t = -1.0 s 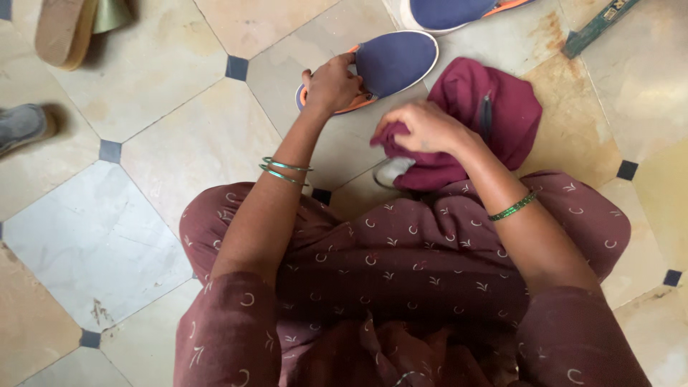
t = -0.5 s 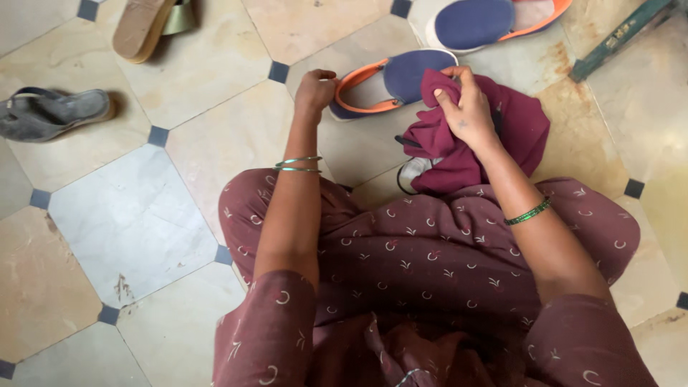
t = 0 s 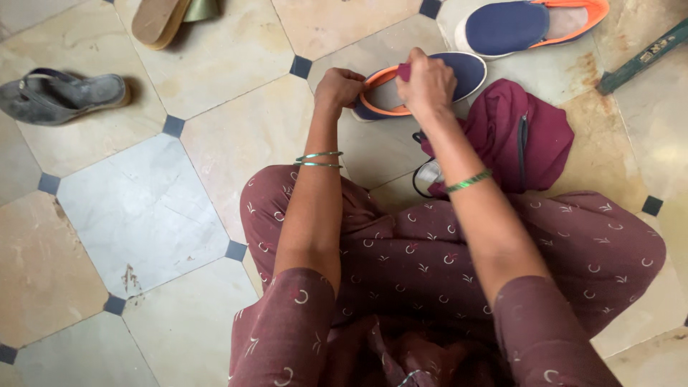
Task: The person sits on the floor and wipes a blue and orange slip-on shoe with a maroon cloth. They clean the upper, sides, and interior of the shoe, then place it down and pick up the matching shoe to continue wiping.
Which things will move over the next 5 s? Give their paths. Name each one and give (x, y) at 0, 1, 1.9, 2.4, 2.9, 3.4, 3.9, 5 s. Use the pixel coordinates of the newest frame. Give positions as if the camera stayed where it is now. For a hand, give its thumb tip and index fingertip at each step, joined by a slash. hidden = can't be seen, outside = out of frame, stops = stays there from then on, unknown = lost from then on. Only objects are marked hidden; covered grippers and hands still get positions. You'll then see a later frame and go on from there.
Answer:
blue and orange slip-on shoe: (415, 85) (411, 86) (415, 85) (412, 86) (414, 86) (417, 89) (416, 89) (409, 61)
maroon cloth: (499, 137) (474, 138) (480, 141) (478, 141) (489, 129) (489, 136) (487, 138) (510, 114)
left hand: (365, 85)/(363, 82) (356, 81)/(363, 74) (357, 76)/(360, 66) (398, 68)/(390, 63) (411, 80)/(397, 79) (415, 97)/(407, 77) (411, 98)/(401, 77) (407, 64)/(398, 53)
right hand: (399, 70)/(410, 63) (434, 94)/(429, 80) (422, 110)/(401, 109) (481, 92)/(502, 81) (480, 70)/(508, 48) (508, 75)/(512, 61) (531, 72)/(542, 63) (590, 44)/(612, 31)

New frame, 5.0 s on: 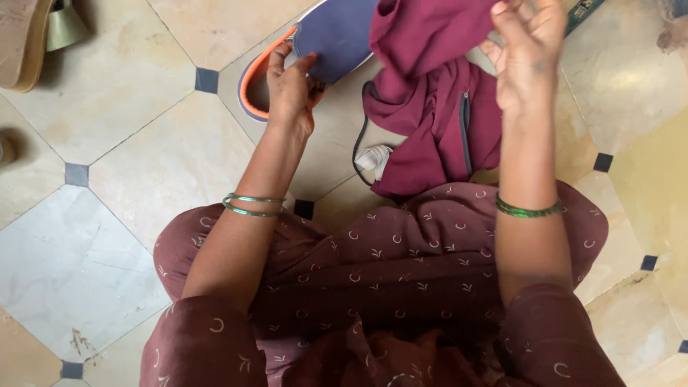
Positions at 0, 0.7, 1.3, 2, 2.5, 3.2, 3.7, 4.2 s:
blue and orange slip-on shoe: (315, 51) (315, 52) (313, 50) (334, 66) (337, 74) (340, 68) (337, 65) (340, 52)
maroon cloth: (432, 97) (424, 107) (465, 98) (438, 119) (444, 112) (443, 116) (439, 116) (434, 118)
left hand: (313, 55)/(302, 43) (307, 56)/(297, 40) (304, 57)/(292, 39) (330, 72)/(323, 53) (340, 86)/(333, 60) (345, 86)/(340, 53) (344, 79)/(340, 49) (329, 69)/(319, 44)
right hand: (501, 5)/outside (463, 24)/(475, 8) outside/(597, 24) (425, 55)/(442, 45) (382, 62)/(391, 51) (370, 68)/(370, 41) (357, 79)/(354, 48) (369, 72)/(364, 36)

